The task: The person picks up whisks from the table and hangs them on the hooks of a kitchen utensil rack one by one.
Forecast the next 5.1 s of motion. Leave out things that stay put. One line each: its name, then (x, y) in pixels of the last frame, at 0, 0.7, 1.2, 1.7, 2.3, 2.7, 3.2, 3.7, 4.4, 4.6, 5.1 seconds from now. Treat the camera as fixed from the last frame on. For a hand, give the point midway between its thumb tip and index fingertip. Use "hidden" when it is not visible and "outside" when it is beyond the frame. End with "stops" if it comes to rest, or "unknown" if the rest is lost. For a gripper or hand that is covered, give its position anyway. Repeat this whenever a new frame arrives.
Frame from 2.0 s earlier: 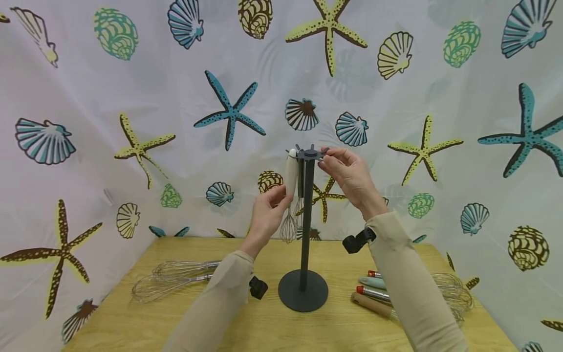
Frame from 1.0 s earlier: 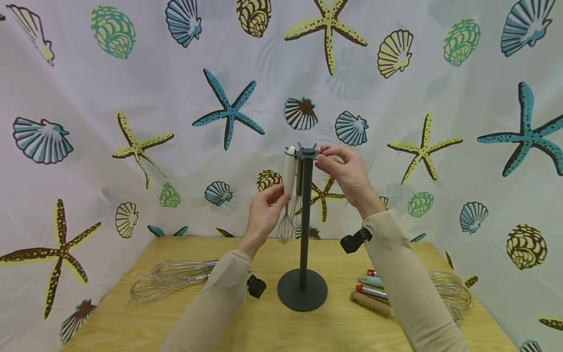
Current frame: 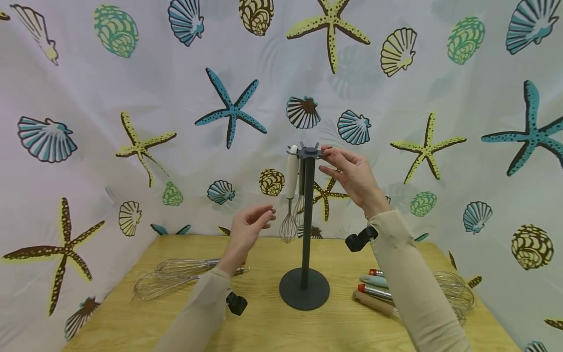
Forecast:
all-steel whisk: (182, 281) (182, 281) (182, 281) (182, 281) (182, 281) (182, 281) (182, 281) (185, 282) (187, 284) (188, 285) (194, 282)
left hand: (259, 205) (245, 216) (236, 224) (231, 230) (226, 241) (223, 247) (220, 249) (220, 255) (220, 266) (221, 268) (228, 261)

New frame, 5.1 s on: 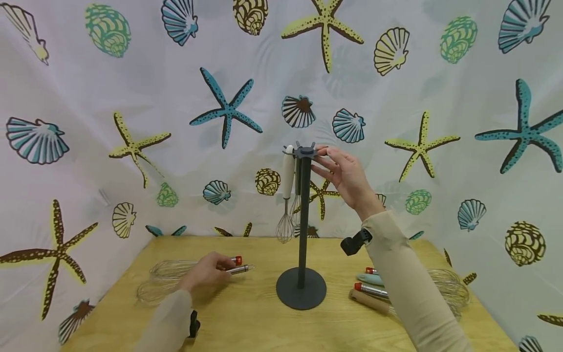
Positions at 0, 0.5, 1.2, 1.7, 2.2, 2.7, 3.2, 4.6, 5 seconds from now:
all-steel whisk: (190, 283) (202, 273) (214, 261) (215, 256) (218, 255) (221, 254) (223, 245) (251, 230) (257, 225)
left hand: (224, 262) (231, 242) (236, 234) (234, 229) (234, 226) (232, 223) (230, 216) (250, 198) (255, 196)

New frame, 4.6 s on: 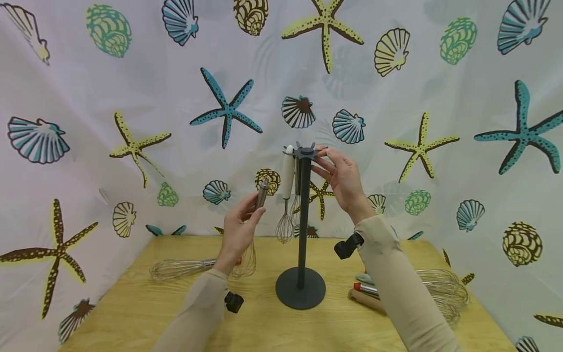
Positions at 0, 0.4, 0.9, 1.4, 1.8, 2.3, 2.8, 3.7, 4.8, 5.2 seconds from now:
all-steel whisk: (251, 230) (257, 225) (260, 219) (263, 214) (269, 211) (273, 208) (273, 207) (283, 208) (288, 209) (289, 208)
left hand: (250, 198) (255, 196) (254, 190) (257, 184) (262, 181) (265, 179) (267, 180) (273, 181) (271, 193) (272, 199)

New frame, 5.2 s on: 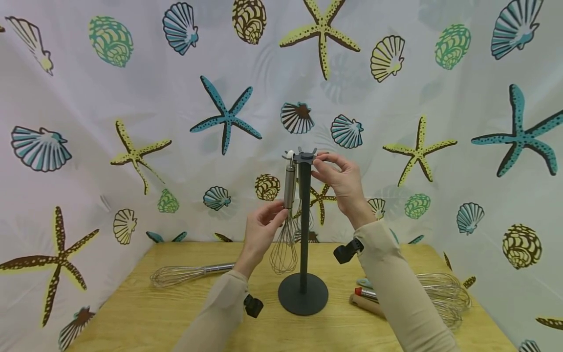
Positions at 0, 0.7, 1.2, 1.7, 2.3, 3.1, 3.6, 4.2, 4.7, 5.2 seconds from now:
left hand: (272, 204) (267, 207) (261, 212) (258, 216) (251, 221) (235, 232) (230, 239) (221, 242) (216, 250) (212, 255)

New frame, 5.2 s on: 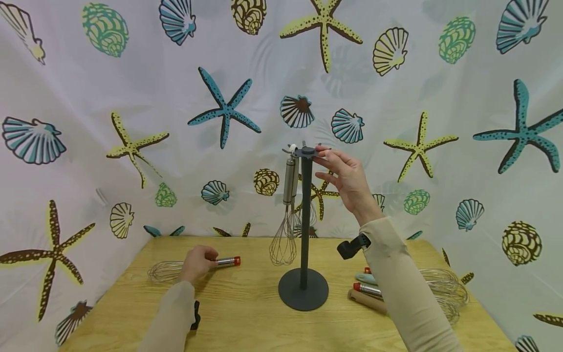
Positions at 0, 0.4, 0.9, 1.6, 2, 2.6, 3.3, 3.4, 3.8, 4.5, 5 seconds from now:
steel whisk with red cap: (194, 267) (195, 273) (196, 277) (198, 275) (201, 270) (208, 260) (220, 245) (221, 244) (223, 239) (235, 229) (241, 224)
left hand: (211, 251) (211, 254) (213, 260) (216, 260) (218, 249) (219, 237) (227, 220) (228, 220) (228, 216) (236, 205) (238, 199)

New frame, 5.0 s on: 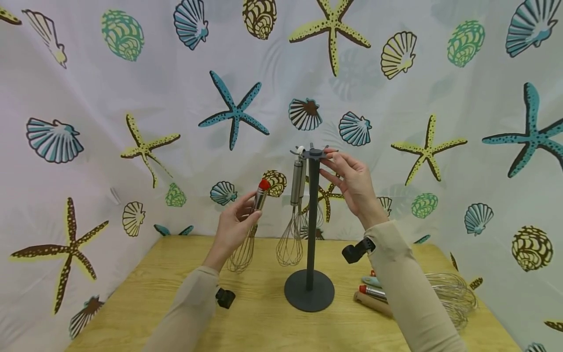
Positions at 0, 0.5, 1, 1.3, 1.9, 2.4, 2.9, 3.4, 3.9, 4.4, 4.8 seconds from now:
steel whisk with red cap: (251, 223) (261, 216) (266, 214) (270, 213) (275, 208) (279, 204) (283, 203) (288, 204) (292, 206) (295, 206) (298, 206)
left hand: (247, 199) (256, 194) (261, 190) (264, 190) (268, 186) (270, 183) (274, 180) (278, 181) (281, 181) (284, 181) (285, 187)

